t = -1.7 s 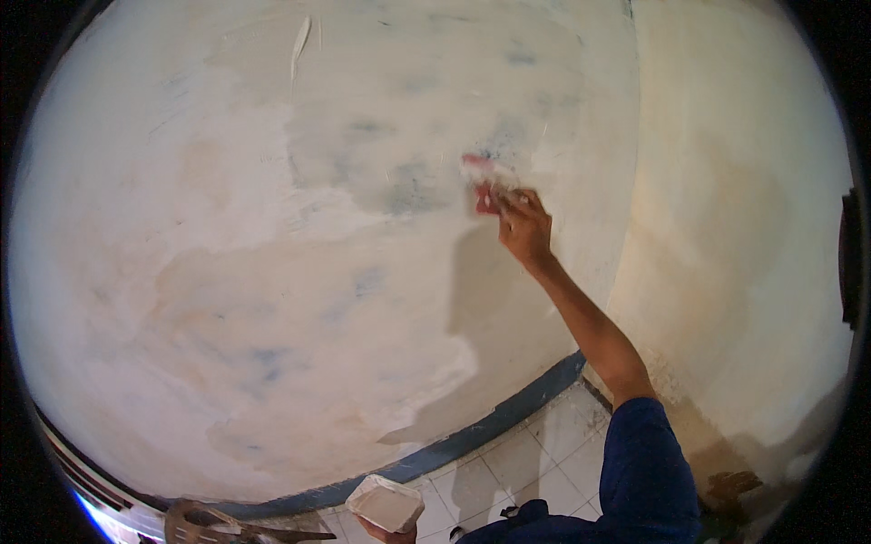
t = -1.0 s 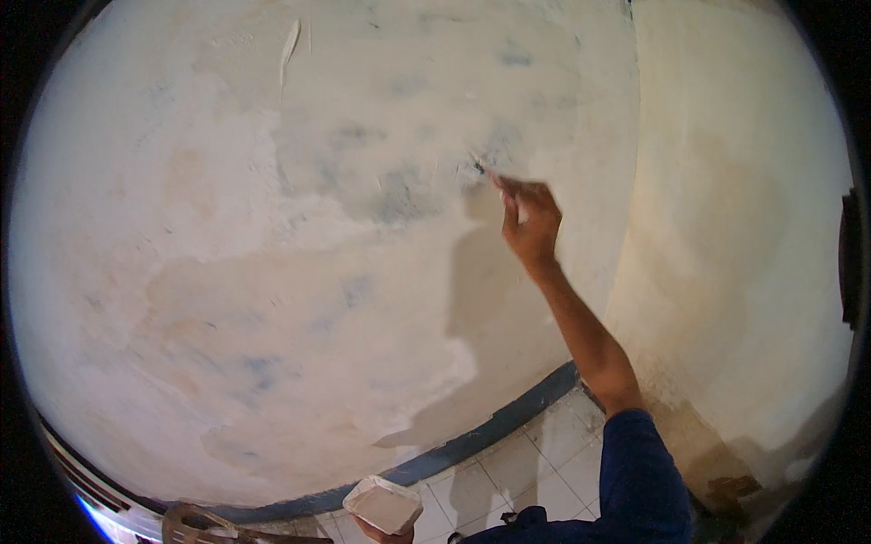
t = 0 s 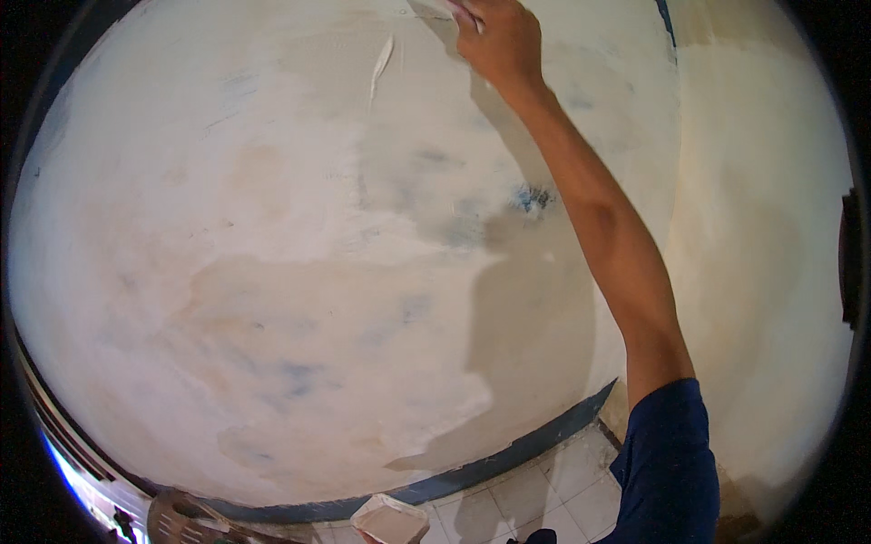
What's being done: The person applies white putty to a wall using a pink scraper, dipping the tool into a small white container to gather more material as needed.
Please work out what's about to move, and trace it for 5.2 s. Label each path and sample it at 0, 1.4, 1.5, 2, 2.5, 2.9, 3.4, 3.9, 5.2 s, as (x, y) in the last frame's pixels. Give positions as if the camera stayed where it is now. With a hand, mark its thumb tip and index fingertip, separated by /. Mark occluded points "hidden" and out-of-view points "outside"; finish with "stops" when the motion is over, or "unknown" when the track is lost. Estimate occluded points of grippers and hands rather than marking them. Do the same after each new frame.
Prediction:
pink putty scraper: (450, 7) (562, 228) (585, 171) (530, 267) (494, 259) (583, 187) (601, 180) (559, 236) (590, 197)
right hand: (450, 23)/(453, 16) (572, 242)/(567, 233) (590, 200)/(588, 187) (549, 285)/(539, 275) (515, 285)/(504, 269) (578, 224)/(575, 210) (606, 204)/(603, 192) (573, 252)/(565, 242) (594, 229)/(590, 216)

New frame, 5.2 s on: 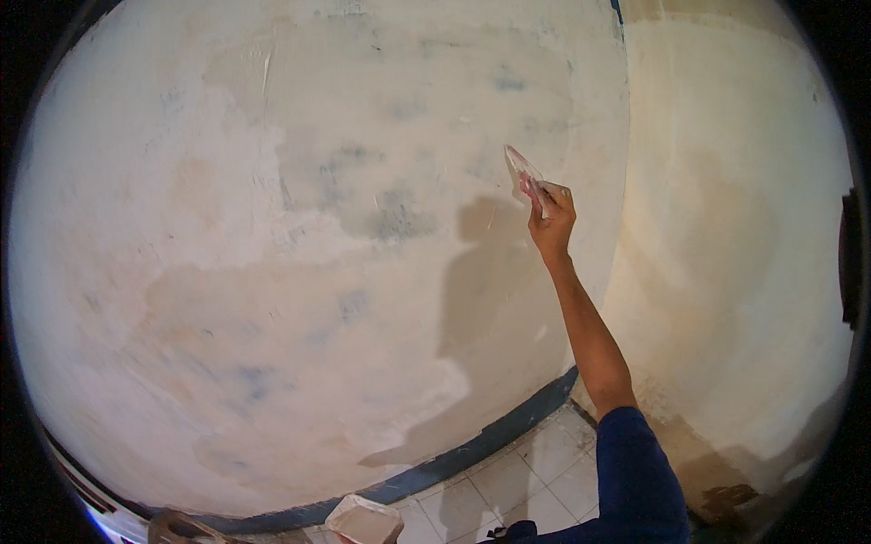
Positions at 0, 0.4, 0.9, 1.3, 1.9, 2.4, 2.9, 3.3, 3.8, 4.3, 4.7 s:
pink putty scraper: (524, 177) (471, 277) (441, 255) (447, 159) (483, 194) (444, 264) (400, 222) (378, 284) (387, 281) (346, 263) (534, 204)
small white putty container: (363, 521) (357, 525) (358, 528) (351, 523) (343, 525) (348, 519) (347, 523) (335, 527) (335, 532) (326, 534) (324, 533)
left hand: (343, 529)/(352, 514) (360, 533)/(344, 520) (336, 541)/(343, 521) (344, 533)/(337, 517) (342, 534)/(331, 519) (325, 527)/(333, 509) (325, 530)/(333, 513) (313, 527)/(320, 521) (313, 534)/(325, 523) (320, 539)/(317, 526) (326, 535)/(325, 526)
right hand: (531, 209)/(525, 196) (490, 295)/(479, 287) (457, 279)/(443, 263) (461, 202)/(452, 181) (501, 213)/(493, 205) (464, 285)/(450, 271) (425, 248)/(410, 236) (402, 298)/(386, 286) (408, 304)/(392, 288) (361, 294)/(343, 279) (534, 214)/(535, 204)

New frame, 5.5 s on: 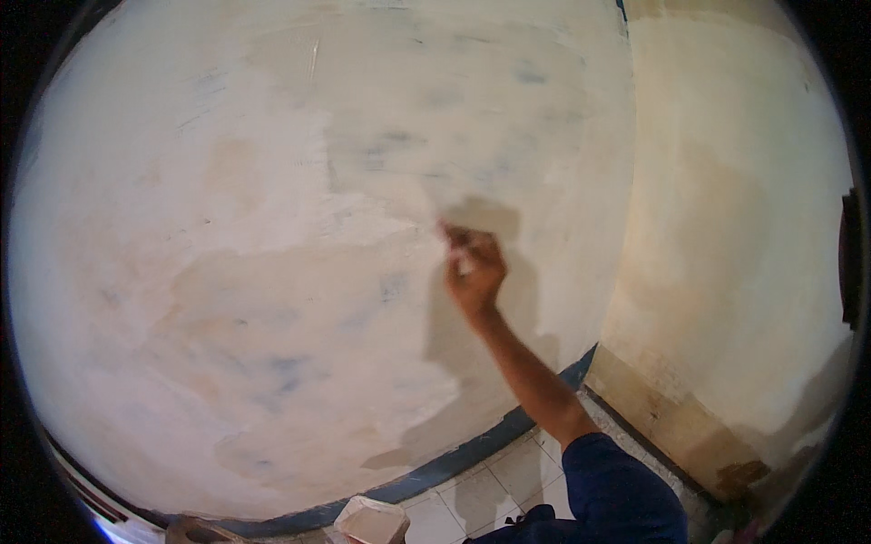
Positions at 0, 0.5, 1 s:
pink putty scraper: (445, 228) (494, 212) (530, 173)
small white putty container: (370, 522) (354, 528) (350, 528)
left hand: (347, 528)/(357, 513) (367, 537)/(341, 525) (381, 528)/(360, 518)
right hand: (454, 244)/(449, 232) (491, 230)/(491, 214) (525, 198)/(525, 189)

